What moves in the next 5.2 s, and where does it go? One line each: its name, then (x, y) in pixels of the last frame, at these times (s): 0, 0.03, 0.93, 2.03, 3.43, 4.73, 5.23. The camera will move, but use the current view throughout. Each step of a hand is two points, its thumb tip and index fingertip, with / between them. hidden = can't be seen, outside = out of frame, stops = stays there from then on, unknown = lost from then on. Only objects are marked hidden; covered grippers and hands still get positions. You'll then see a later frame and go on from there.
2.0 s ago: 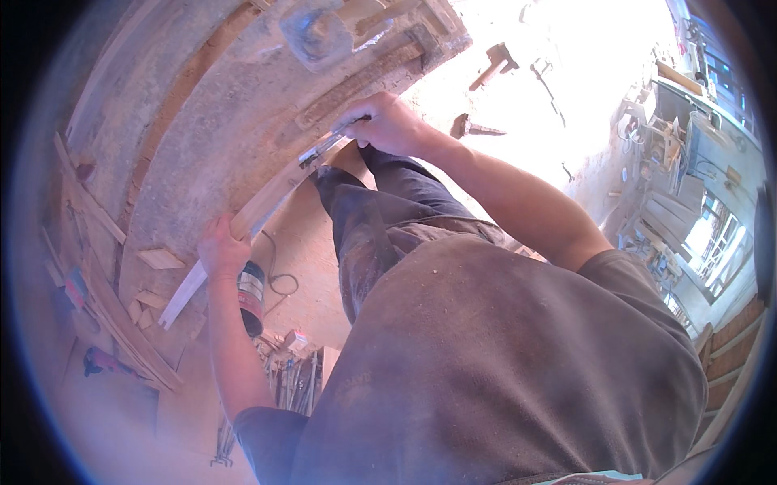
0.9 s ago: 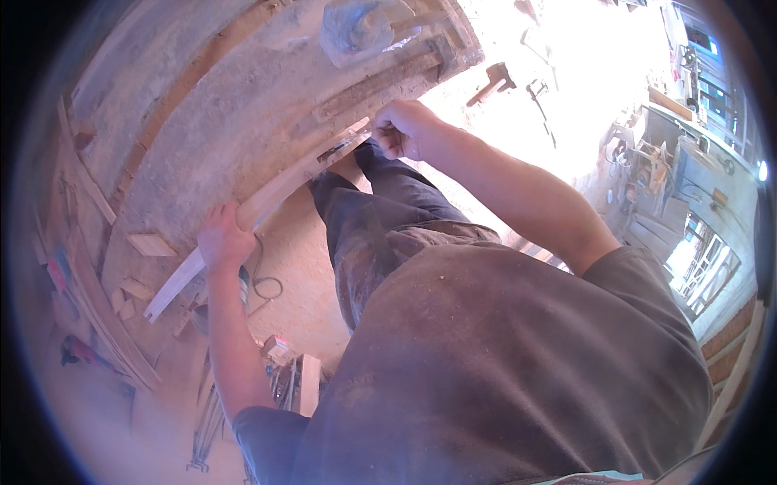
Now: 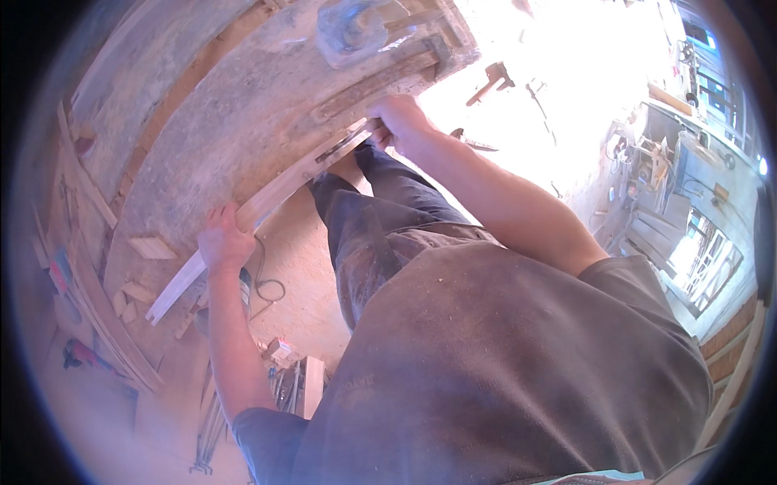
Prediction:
long slotted wooden board: (255, 211) (256, 210) (257, 208) (255, 207) (222, 244) (286, 176) (286, 176)
thin angled wooden spline: (152, 247) (152, 247) (152, 247) (152, 247) (152, 247) (145, 237) (161, 234)
thin glue brush: (350, 139) (349, 142) (417, 50) hidden hidden hidden hidden
left hand: (246, 226)/(235, 211) (246, 225)/(235, 211) (239, 227)/(234, 208) (245, 217)/(242, 205) (237, 249)/(231, 231) (162, 228)/(148, 242) (171, 247)/(170, 231)
right hand: (367, 109)/(367, 114) (362, 112)/(362, 118) (436, 53)/(437, 56) (416, 59)/(413, 49) (278, 211)/(259, 194) (485, 130)/(477, 112) (391, 149)/(376, 132)

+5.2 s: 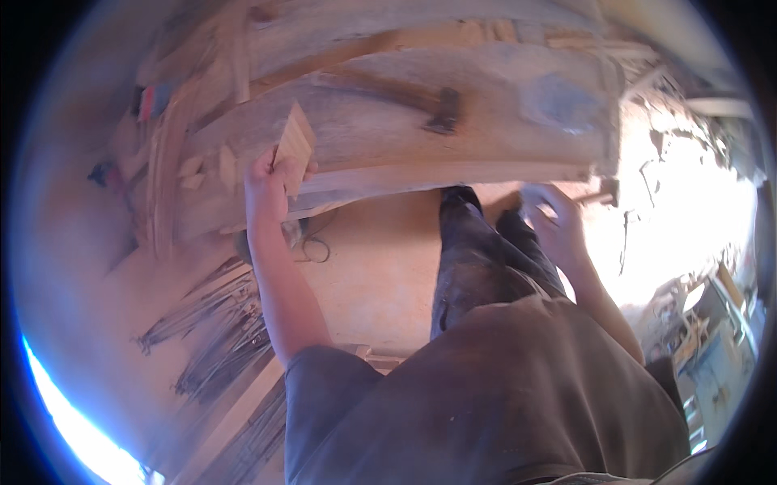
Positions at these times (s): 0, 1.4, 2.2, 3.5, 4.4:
long slotted wooden board: (443, 177) (473, 157) (476, 164) (448, 177) (448, 168)
hatchet with wooden handle: (401, 93) (401, 93) (401, 93) (401, 93) (549, 208)
thin angled wooden spline: (294, 145) (591, 162) (582, 167) (590, 164) (590, 164)
left hand: (295, 163)/(302, 150) (514, 169)/(514, 145) (521, 170)/(524, 150) (525, 173)/(529, 160) (517, 174)/(518, 160)
right hand: (529, 208)/(525, 188) (588, 175)/(592, 170) (593, 172)/(592, 164) (488, 156)/(483, 118) (541, 196)/(544, 151)

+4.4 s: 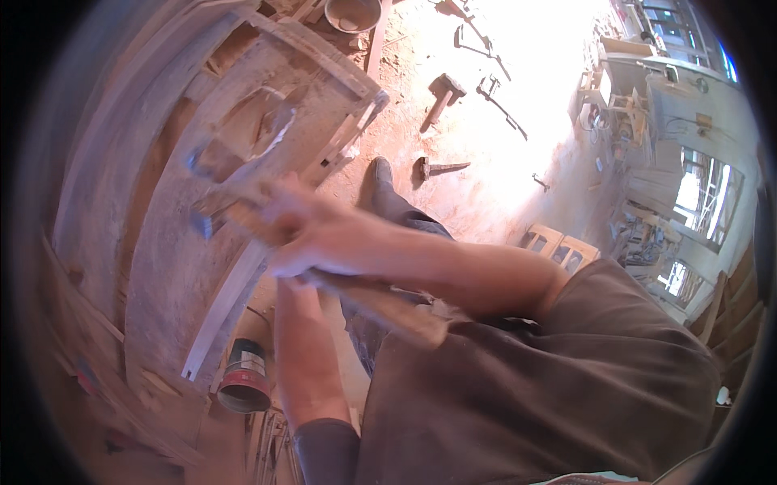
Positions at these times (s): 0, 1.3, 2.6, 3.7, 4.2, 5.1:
long slotted wooden board: (257, 252) (310, 179) (291, 198) (286, 213) stops
hatchet with wooden handle: (297, 255) (452, 103) (456, 116) (426, 127) (415, 138) (391, 156)
thin angled wooden spline: (346, 131) (395, 84) (371, 108) (368, 110) (361, 117) hidden
left hand: (308, 200)/(297, 189) (344, 151)/(336, 134) (319, 176)/(307, 160) (318, 181)/(304, 165) stops
right hand: (276, 258)/(261, 200) (442, 112)/(448, 111) (436, 118)/(446, 122) (414, 134)/(421, 132) (411, 149)/(420, 144) (393, 168)/(395, 161)

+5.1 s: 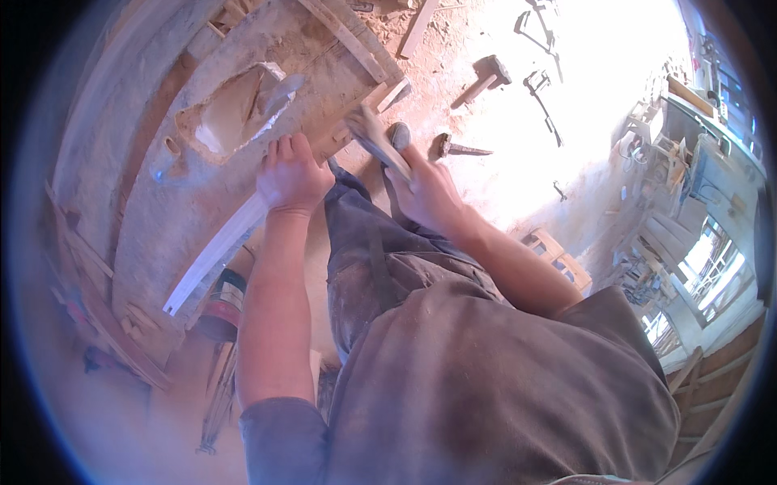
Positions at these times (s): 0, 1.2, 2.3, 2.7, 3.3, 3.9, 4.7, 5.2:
long slotted wooden board: (273, 194) (272, 190) (267, 196) (266, 196) (316, 150) (323, 143) (323, 145) (317, 151)
hatchet with wooden handle: (391, 158) (423, 138) (422, 148) (428, 163) (476, 145) (477, 118) (470, 118) (444, 124)
thin angled wooden spline: hidden (368, 106) (367, 107) (366, 104) (425, 68) (424, 68) (414, 76) (421, 69)
left hand: (311, 159)/(303, 150) (332, 141)/(310, 136) (332, 140)/(311, 134) (331, 153)/(310, 130) (400, 104)/(372, 85) (392, 99)/(371, 91) stops
right hand: (390, 171)/(396, 161) (408, 149)/(420, 142) (401, 157)/(414, 153) (406, 166)/(415, 163) (454, 143)/(460, 143) (463, 126)/(471, 126) (463, 128)/(470, 119) (450, 143)/(458, 133)

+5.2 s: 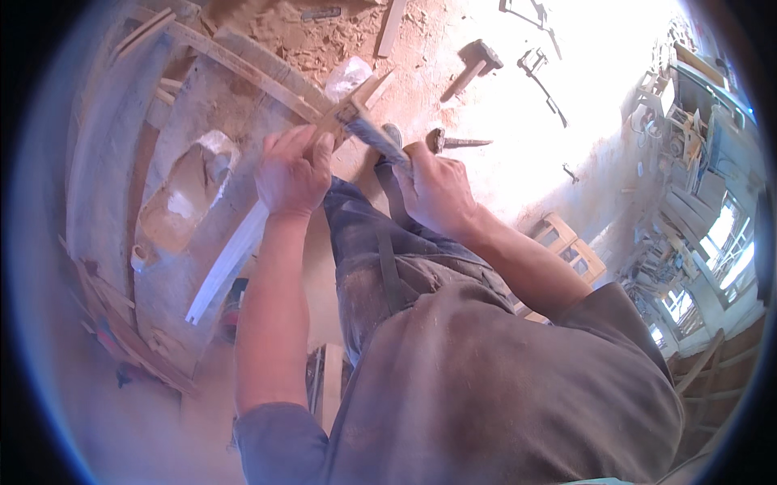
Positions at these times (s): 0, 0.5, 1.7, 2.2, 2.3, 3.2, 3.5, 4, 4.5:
long slotted wooden board: (270, 204) (269, 203) (257, 195) (204, 262) (191, 272) (225, 278) (234, 269) (230, 253) (252, 209)
hatchet with wooden handle: (391, 153) (417, 139) (432, 212) (260, 176) (255, 202) (256, 187) (257, 182) (299, 187) (437, 206)
thin angled wooden spline: (362, 95) (356, 105) (350, 95) (207, 99) (169, 115) (158, 106) (194, 106) (248, 91) (368, 99)
left hand: (330, 140)/(315, 130) (329, 137)/(315, 130) (258, 219)/(241, 190) (209, 317)/(188, 274) (203, 330)/(188, 291) (245, 338)/(259, 317) (243, 328)/(257, 307) (225, 297)/(227, 270) (260, 211)/(250, 183)
right hand: (400, 173)/(408, 161) (403, 148)/(418, 141) (418, 204)/(422, 206) (257, 197)/(270, 199) (239, 211)/(246, 207) (237, 301)/(241, 204) (261, 197)/(259, 161) (282, 198)/(286, 180) (424, 211)/(446, 184)

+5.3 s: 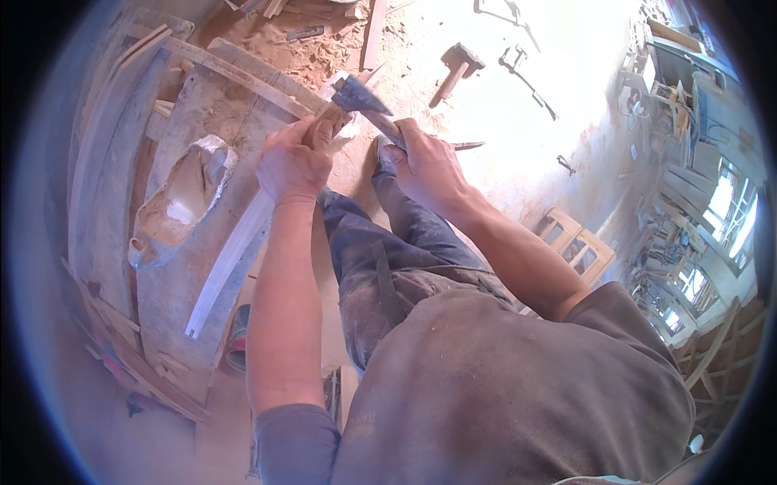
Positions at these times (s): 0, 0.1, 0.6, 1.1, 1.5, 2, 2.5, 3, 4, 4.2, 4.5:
long slotted wooden board: (270, 200) (267, 202) (269, 197) (271, 194) (270, 197) (271, 199) (261, 197) (233, 203) (239, 310) (239, 329) (229, 378)
hatchet with wooden handle: (395, 136) (409, 133) (439, 118) (431, 110) (423, 107) (427, 110) (443, 194) (356, 223) outside stops
thin angled wooden spline: (356, 92) (356, 91) (356, 88) (357, 90) (353, 94) (356, 94) (354, 89) (312, 53) (190, 132) (142, 168) (52, 261)
left hand: (324, 125)/(311, 121) (326, 125)/(313, 118) (342, 137)/(311, 122) (335, 138)/(307, 136) (332, 140)/(303, 137) (330, 143)/(304, 136) (304, 166)/(284, 128) (223, 266)/(204, 239) (267, 377)/(253, 346) (271, 381)/(261, 355) (245, 388)/(230, 360)
right hand: (388, 148)/(400, 135) (387, 147)/(400, 134) (420, 114)/(427, 121) (415, 113)/(425, 115) (408, 123)/(420, 118) (405, 126)/(415, 122) (415, 183)/(422, 191) (323, 195)/(329, 191) (262, 355)/(257, 265) (278, 392)/(231, 332) (307, 421)/(242, 402)

